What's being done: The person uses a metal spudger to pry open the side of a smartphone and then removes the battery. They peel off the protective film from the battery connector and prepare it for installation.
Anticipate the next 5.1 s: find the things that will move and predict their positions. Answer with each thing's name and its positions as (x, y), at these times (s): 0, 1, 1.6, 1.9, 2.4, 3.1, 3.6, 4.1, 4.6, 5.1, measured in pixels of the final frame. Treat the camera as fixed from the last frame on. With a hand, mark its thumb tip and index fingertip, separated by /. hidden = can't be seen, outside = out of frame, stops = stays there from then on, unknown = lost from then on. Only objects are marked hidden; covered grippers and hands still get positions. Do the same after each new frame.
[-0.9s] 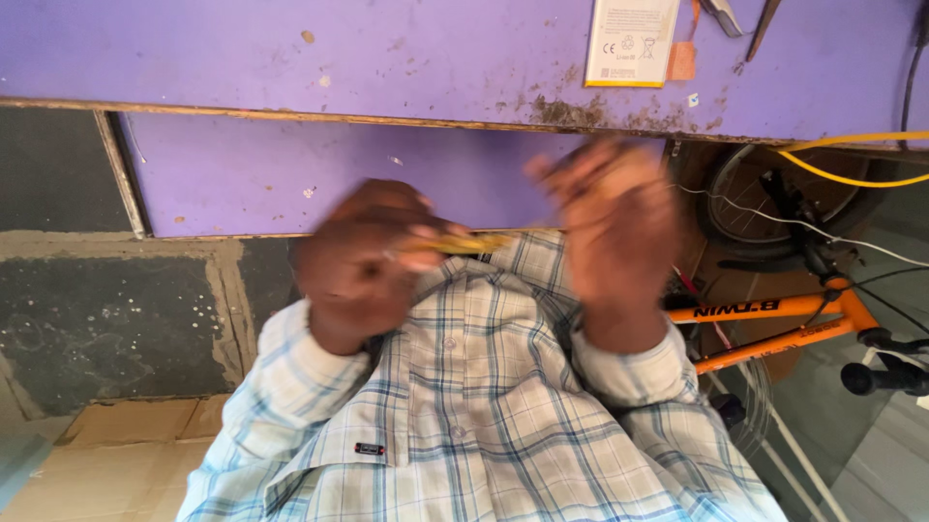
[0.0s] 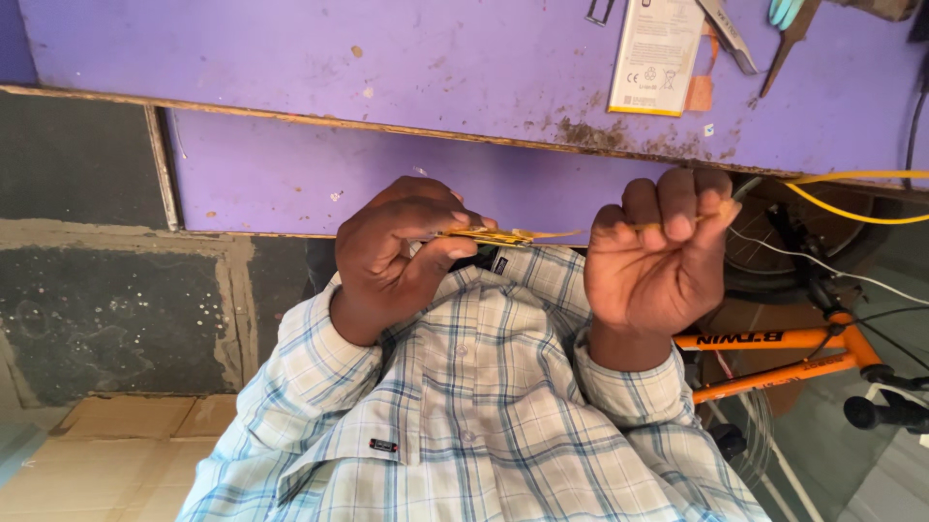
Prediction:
silver phone battery with yellow edge: (473, 239) (487, 230) (498, 249) (494, 255) (488, 248) (489, 245) (494, 261) (488, 260) (493, 255) (491, 244)
thin amber tape strip: (602, 229) (621, 173) (518, 241) (515, 242) (509, 242) (506, 217) (523, 239) (507, 233) (515, 230) (509, 242)
left hand: (469, 244)/(457, 219) (485, 228)/(466, 189) (508, 274)/(494, 229) (510, 278)/(499, 239) (510, 270)/(496, 232) (500, 246)/(487, 208) (501, 256)/(499, 218) (499, 252)/(498, 225) (501, 245)/(494, 224) (488, 251)/(481, 230)
right hand: (719, 218)/(696, 227) (730, 141)/(697, 142) (508, 251)/(507, 233) (507, 250)/(521, 248) (515, 230)/(533, 228) (513, 212)/(519, 204) (539, 239)/(515, 240) (525, 241)/(532, 236) (534, 226)/(535, 219) (522, 267)/(531, 239)

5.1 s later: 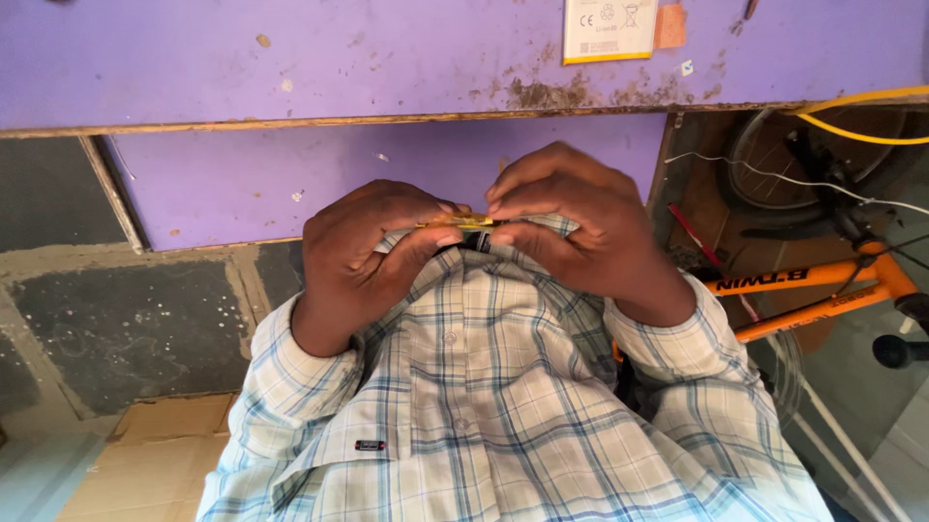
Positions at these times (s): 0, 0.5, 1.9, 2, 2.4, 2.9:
silver phone battery with yellow edge: (456, 223) (462, 228) (480, 264) (478, 263) (477, 247) (472, 240)
thin amber tape strip: (476, 219) (501, 187) (500, 259) (499, 260) (494, 246) (501, 231)
left hand: (454, 232)/(441, 211) (446, 237)/(441, 227) (466, 275)/(454, 262) (460, 268)/(451, 255) (453, 248)/(453, 230) (479, 251)/(481, 223)
right hand: (496, 243)/(497, 213) (537, 266)/(541, 185) (514, 259)/(495, 250) (522, 264)/(507, 253) (511, 251)/(503, 235) (523, 208)/(527, 213)

